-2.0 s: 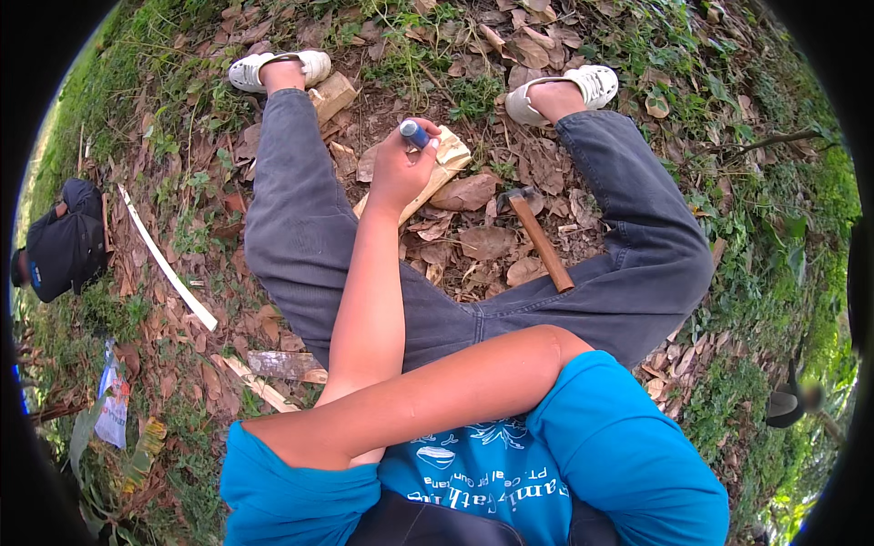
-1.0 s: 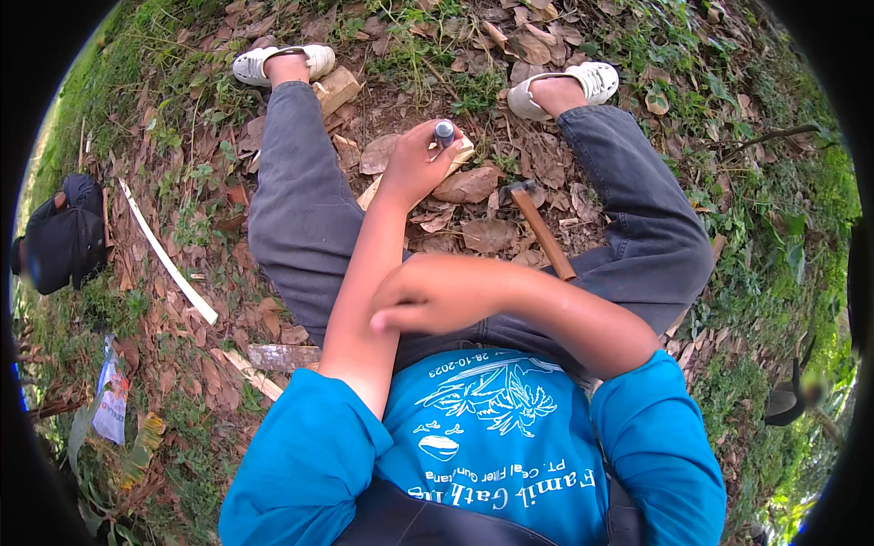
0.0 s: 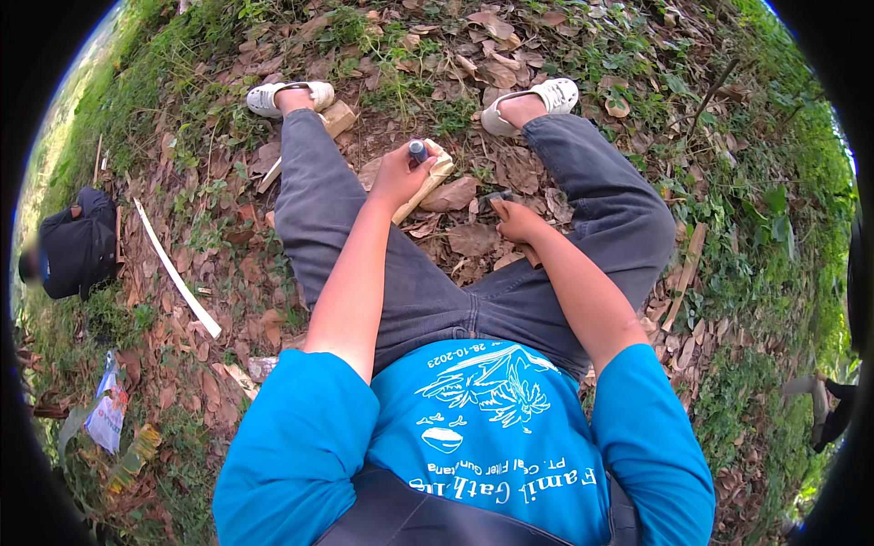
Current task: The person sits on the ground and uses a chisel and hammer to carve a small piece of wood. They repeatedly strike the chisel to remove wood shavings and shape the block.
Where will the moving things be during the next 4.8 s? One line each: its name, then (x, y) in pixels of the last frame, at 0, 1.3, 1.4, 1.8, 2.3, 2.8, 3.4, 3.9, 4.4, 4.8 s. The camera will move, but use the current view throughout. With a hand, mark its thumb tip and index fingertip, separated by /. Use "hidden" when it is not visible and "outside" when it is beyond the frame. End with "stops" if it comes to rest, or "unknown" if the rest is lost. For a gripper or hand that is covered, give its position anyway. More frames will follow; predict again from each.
blue-handled chisel: (417, 154) (419, 150) (425, 154) (428, 150) (424, 150) (434, 148) (449, 148) (438, 152) (430, 158) (431, 166)
claw hammer with wooden handle: (516, 228) (516, 224) (516, 214) (489, 124) (483, 59) (549, 59) (489, 148) (499, 85) (514, 116) (504, 180)
left hand: (435, 159)/(431, 155) (436, 157)/(433, 152) (437, 159)/(435, 152) (442, 156)/(437, 150) (439, 156)/(433, 152) (446, 157)/(441, 150) (454, 161)/(449, 154) (451, 163)/(445, 155) (442, 160)/(438, 159) (457, 152)/(445, 173)
right hand: (496, 228)/(500, 206) (494, 220)/(500, 211) (494, 202)/(494, 198) (504, 158)/(496, 135) (480, 110)/(479, 85) (486, 126)/(491, 101) (492, 155)/(495, 125) (495, 128)/(500, 103) (501, 131)/(499, 114) (490, 173)/(489, 172)

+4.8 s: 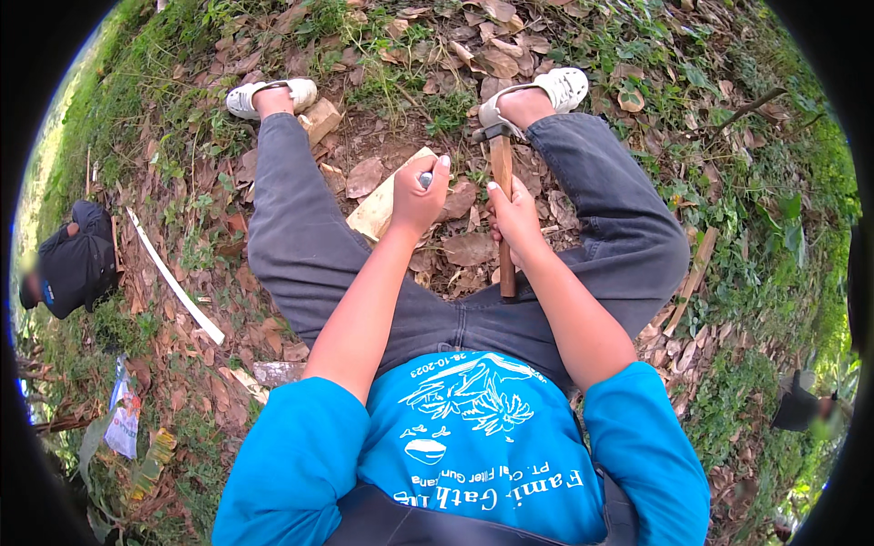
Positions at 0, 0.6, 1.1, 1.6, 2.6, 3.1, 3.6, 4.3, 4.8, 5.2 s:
blue-handled chisel: (425, 180) (405, 184) (394, 167) (402, 162) (463, 157) (470, 147) (465, 149) (461, 156) (450, 150) (439, 150)
claw hammer with wooden handle: (504, 202) (517, 197) (518, 202) (518, 202) (507, 215) (513, 179) (623, 153) (573, 151) (644, 189) (586, 173)
left hand: (454, 164)/(441, 186) (428, 168)/(423, 190) (390, 141)/(392, 167) (419, 140)/(417, 163) (477, 150)/(463, 157) (484, 147)/(478, 147) (481, 144)/(470, 151) (476, 154)/(464, 160) (468, 146)/(458, 155) (463, 148)/(451, 159)
right hand: (491, 185)/(489, 183) (506, 178)/(508, 182) (506, 186)/(506, 183) (506, 187)/(506, 186) (490, 211)/(506, 178) (493, 196)/(513, 151) (557, 142)/(594, 77) (518, 153)/(534, 104) (545, 157)/(563, 111) (507, 177)/(504, 161)

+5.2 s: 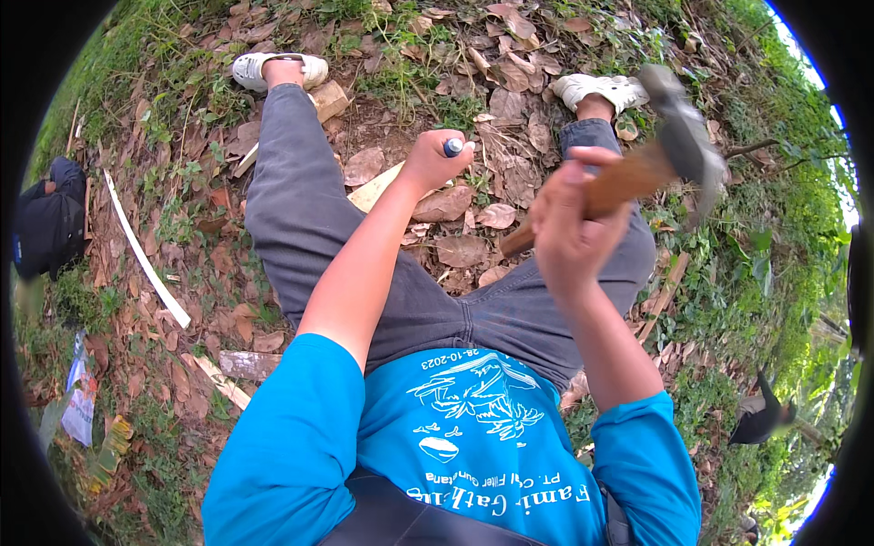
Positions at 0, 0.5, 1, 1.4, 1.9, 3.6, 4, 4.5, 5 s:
blue-handled chisel: (449, 149) (477, 216) (474, 235) (459, 211) (458, 213) (442, 199) (399, 148) (410, 165) (414, 107)
claw hammer with wooden handle: (612, 188) (535, 214) (519, 229) (503, 232) (505, 240) (493, 252) (488, 249) stops
pale carved wood block: (382, 187) (382, 187) (382, 187) (414, 184) (406, 181) (411, 175) (411, 175) (408, 178) (418, 149)
left hand: (474, 150)/(459, 159) (496, 209)/(482, 215) (472, 234)/(473, 208) (417, 221)/(392, 169) (412, 213)/(390, 159) (441, 202)/(450, 187) (425, 153)/(414, 142) (413, 198)/(399, 161) (431, 114)/(408, 105)
right hand: (541, 182)/(537, 167) (519, 194)/(515, 192) (482, 217)/(505, 211) (471, 227)/(488, 216) (478, 237)/(489, 223) (469, 216)/(476, 231) stops

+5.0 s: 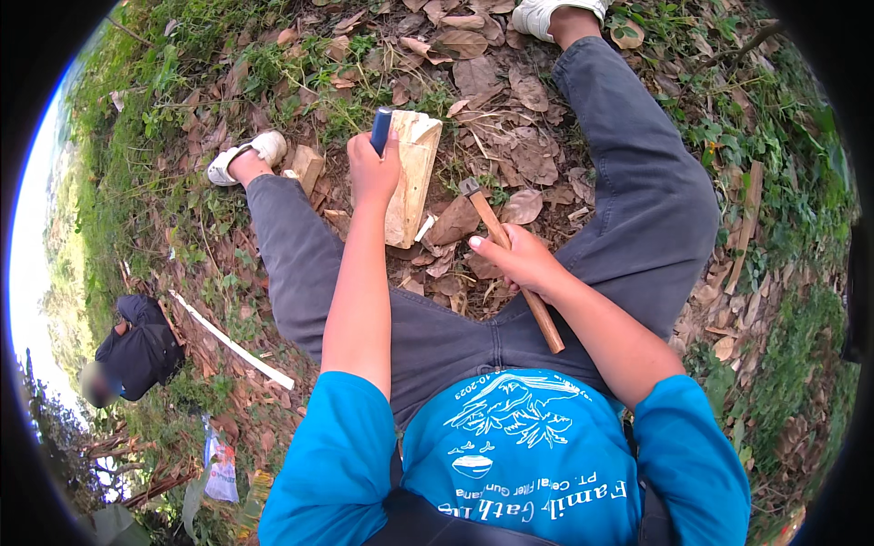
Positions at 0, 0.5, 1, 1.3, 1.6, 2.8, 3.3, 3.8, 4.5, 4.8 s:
blue-handled chisel: (378, 139) (372, 142) (402, 122) (431, 130) (470, 142) (478, 124) (457, 122) (355, 162) (373, 122) (373, 126)
claw hammer with wooden handle: (511, 259) (509, 262) (507, 261) (520, 243) (548, 237) (616, 218) (508, 200) (571, 195) (558, 188) (556, 190)
left hand: (398, 137)/(374, 139) (388, 134)/(380, 130) (425, 123)/(414, 120) (449, 131)/(435, 121) (467, 150)/(467, 130) (473, 135)/(474, 118) (467, 138)/(464, 116) (343, 151)/(344, 153) (393, 122)/(383, 119) (391, 125)/(383, 121)
right hand: (470, 240)/(489, 246) (468, 244)/(485, 247) (468, 244)/(489, 251) (497, 220)/(495, 210) (533, 205)/(526, 210) (610, 204)/(640, 144) (537, 201)/(550, 144) (554, 160)/(555, 139) (537, 160)/(534, 141) (537, 162)/(532, 142)

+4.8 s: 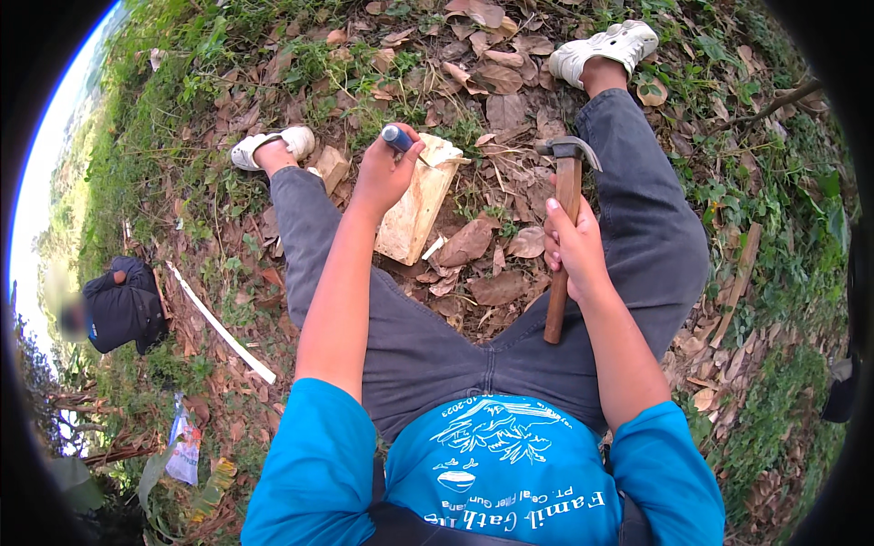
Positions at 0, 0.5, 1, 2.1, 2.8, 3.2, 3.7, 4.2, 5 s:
blue-handled chisel: (403, 143) (404, 147) (397, 145) (379, 141) (410, 129) (415, 133) (426, 130) (433, 135) (421, 145)
claw hammer with wooden handle: (564, 229) (558, 230) (372, 355) (330, 412) (105, 266) (145, 208) (246, 127) (366, 168) (324, 76)
left hand: (421, 145)/(413, 140) (421, 148)/(413, 144) (413, 143)/(406, 141) (393, 138)/(389, 135) (413, 139)/(404, 133) (416, 142)/(409, 135) (427, 140)/(417, 130) (435, 144)/(425, 134) (431, 150)/(420, 142)
right hand: (551, 201)/(548, 182) (545, 203)/(543, 190) (401, 494)/(355, 320) outside/(273, 391) (246, 89)/(258, 8) (278, 90)/(294, 14) (355, 134)/(349, 69) (405, 139)/(403, 89) (390, 92)/(407, 48)

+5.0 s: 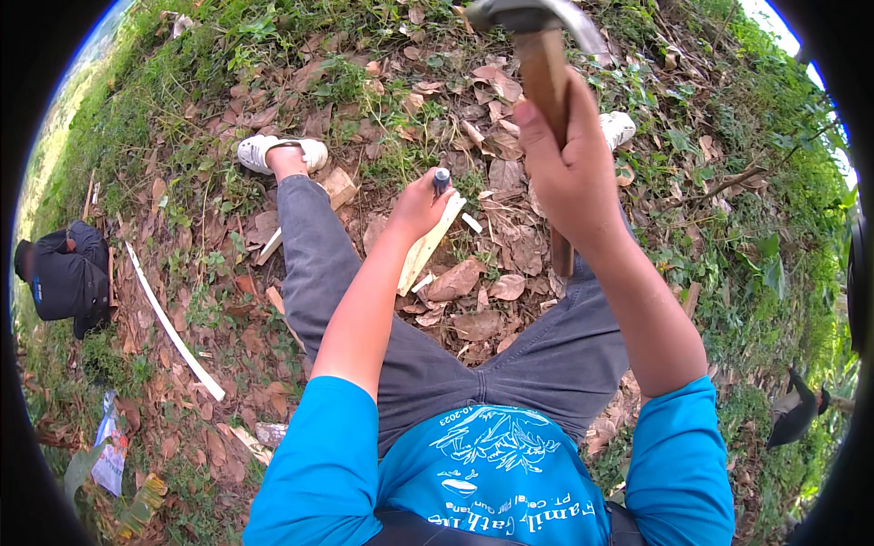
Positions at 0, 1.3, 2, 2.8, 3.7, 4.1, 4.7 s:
blue-handled chisel: (440, 186) (453, 191) (423, 190) (496, 247) (502, 217) stops
claw hammer with wooden handle: (550, 116) (525, 221) (512, 287) stops
left hand: (455, 191)/(447, 182) (467, 196)/(459, 189) (432, 262)/(408, 215) (438, 268)/(409, 213) (439, 268)/(410, 216) stops
right hand: (509, 135)/(523, 109) (501, 205)/(506, 182) (504, 209)/(502, 199) (498, 260)/(492, 238) (501, 216)/(497, 207) (497, 208)/(491, 203) (493, 210)/(492, 207)

